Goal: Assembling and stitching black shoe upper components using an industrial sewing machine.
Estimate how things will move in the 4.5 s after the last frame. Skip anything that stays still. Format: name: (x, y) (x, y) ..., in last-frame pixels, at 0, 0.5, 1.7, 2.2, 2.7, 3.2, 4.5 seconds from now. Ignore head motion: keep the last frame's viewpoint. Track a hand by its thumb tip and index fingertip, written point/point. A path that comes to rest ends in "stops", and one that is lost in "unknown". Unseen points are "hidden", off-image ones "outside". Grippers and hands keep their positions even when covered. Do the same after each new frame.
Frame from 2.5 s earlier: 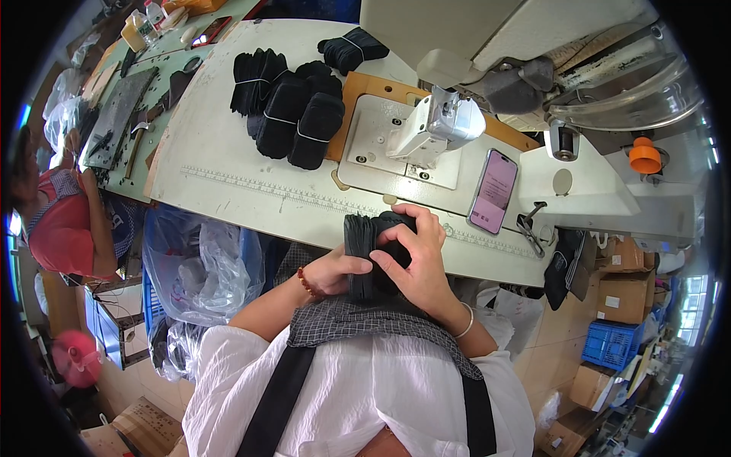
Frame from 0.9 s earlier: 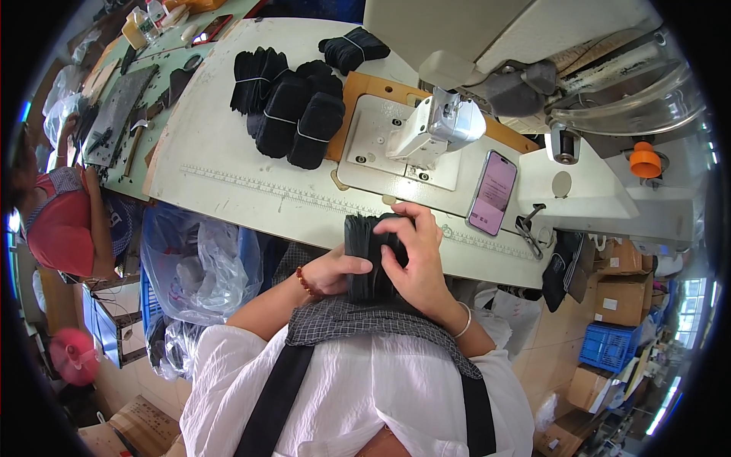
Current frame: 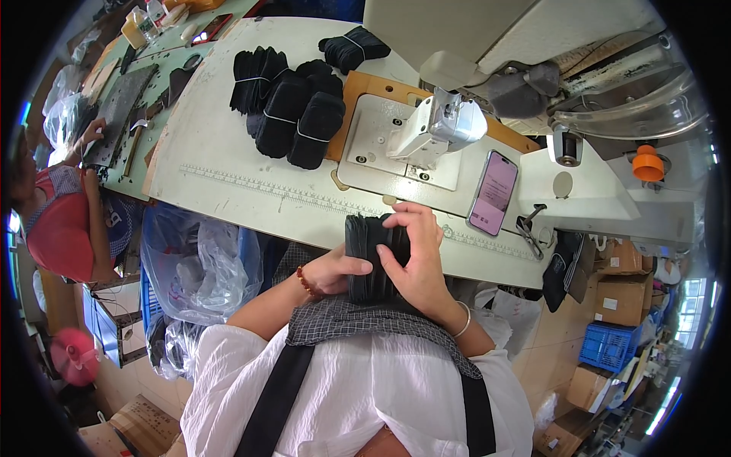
right hand: (376, 249)/(384, 236) (367, 253)/(381, 240) (373, 249)/(379, 236) (364, 254)/(375, 238) (366, 251)/(371, 238) (368, 249)/(373, 237) (361, 254)/(371, 241)

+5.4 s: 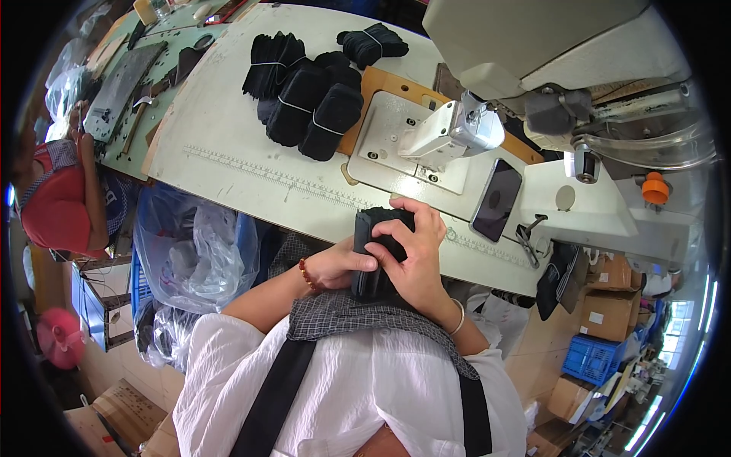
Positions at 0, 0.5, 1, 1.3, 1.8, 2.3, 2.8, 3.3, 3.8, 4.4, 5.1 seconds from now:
unbanded stack of black fabric pieces: (379, 250) (379, 251) (385, 244) (380, 241) (372, 230) (366, 202) (344, 208) (334, 208) (327, 211) (327, 203) (330, 201)
left hand: (376, 263)/(397, 234) (371, 263)/(393, 236) (369, 256)/(392, 232) (364, 251)/(388, 227) (369, 254)/(382, 207) (344, 224)/(361, 175) (322, 236)/(348, 177) (320, 240)/(337, 171) (317, 237)/(332, 169) (310, 233)/(320, 155) (317, 232)/(322, 159)
right hand: (369, 248)/(377, 234) (371, 247)/(379, 234) (421, 234)/(429, 205) (415, 230)/(424, 196) (365, 244)/(421, 171) (348, 242)/(388, 165) (352, 235)/(360, 182) (341, 239)/(349, 170) (327, 248)/(344, 169) (335, 230)/(348, 171) (345, 200)/(363, 162)

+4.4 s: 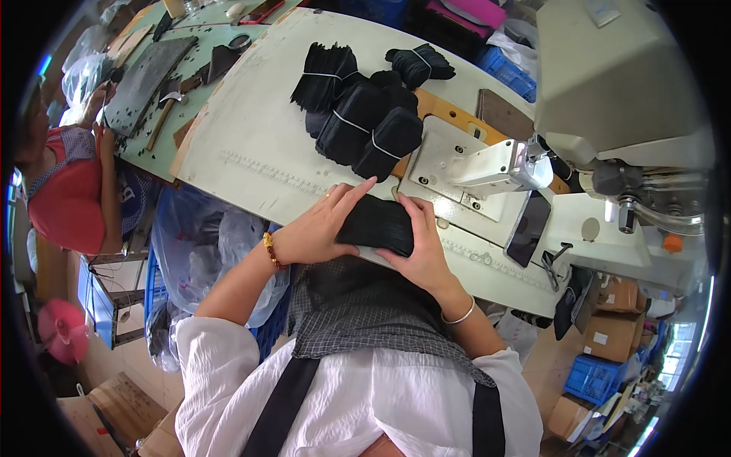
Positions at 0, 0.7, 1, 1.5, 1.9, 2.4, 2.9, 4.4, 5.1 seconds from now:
unbanded stack of black fabric pieces: (375, 224) (379, 223) (381, 226) (379, 223) (376, 220) (375, 223) (377, 227) (311, 277) (311, 276)
left hand: (354, 253)/(372, 176) (361, 251)/(373, 180) (363, 251)/(378, 188) (360, 249)/(384, 185) (358, 246)/(383, 184) (359, 253)/(382, 191) (369, 251)/(390, 189) (311, 301)/(310, 265) (328, 293)/(313, 264)
right hand: (379, 251)/(399, 194) (398, 224)/(413, 186) (442, 217)/(423, 185) (431, 203)/(408, 176) (412, 211)/(404, 180) (379, 253)/(395, 200) (377, 249)/(394, 202) (322, 311)/(327, 264) (317, 307)/(326, 256)

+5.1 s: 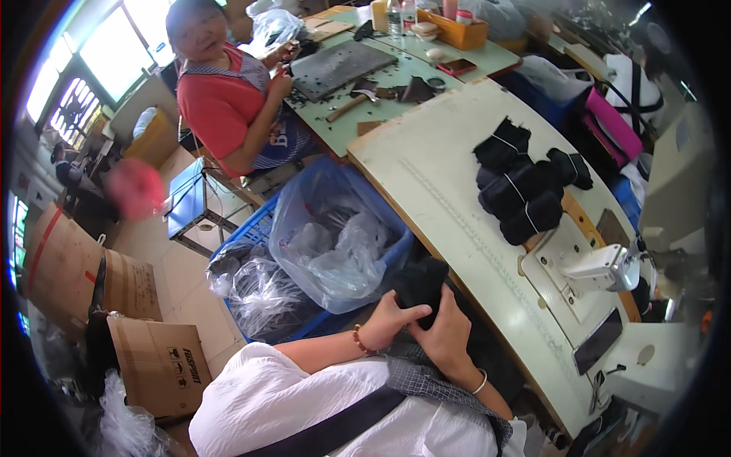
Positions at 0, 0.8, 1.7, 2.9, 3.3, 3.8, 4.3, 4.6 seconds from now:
unbanded stack of black fabric pieces: (420, 290) (427, 289) (440, 302) (437, 306) (436, 310) (432, 297) (433, 295) (425, 297)
left hand: (428, 310)/(426, 284) (427, 311)/(431, 292) (443, 325)/(443, 291) (411, 272)/(455, 294) (415, 269)/(459, 295) (405, 260)/(453, 280) (404, 268)/(451, 279) (394, 268)/(442, 283)
right hand: (408, 319)/(442, 281) (428, 313)/(445, 296) (415, 324)/(453, 294) (448, 288)/(453, 266) (474, 288)/(469, 255) (458, 288)/(466, 250) (459, 298)/(461, 291) (449, 301)/(451, 293)

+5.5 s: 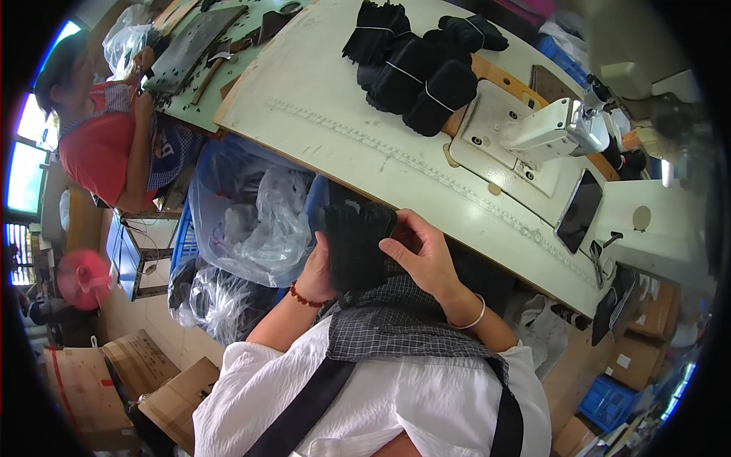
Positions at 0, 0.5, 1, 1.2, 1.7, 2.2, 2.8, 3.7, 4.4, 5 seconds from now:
unbanded stack of black fabric pieces: (358, 244) (368, 255) (374, 276) (371, 278) (372, 275) (354, 260) (345, 253) (356, 257) (359, 264) (359, 264)
left hand: (313, 230)/(365, 215) (338, 260)/(357, 214) (368, 304)/(363, 223) (364, 300)/(367, 237) (378, 304)/(381, 264) (351, 277)/(362, 240) (329, 262)/(360, 241) (342, 266)/(370, 240) (344, 272)/(376, 248) (345, 271)/(376, 247)
right hand: (376, 245)/(382, 225) (369, 256)/(376, 226) (360, 307)/(364, 248) (359, 285)/(367, 252) (360, 264)/(368, 245) (383, 236)/(391, 215) (374, 253)/(367, 235) (380, 253)/(379, 233) (387, 259)/(391, 246) (391, 258)/(398, 247)

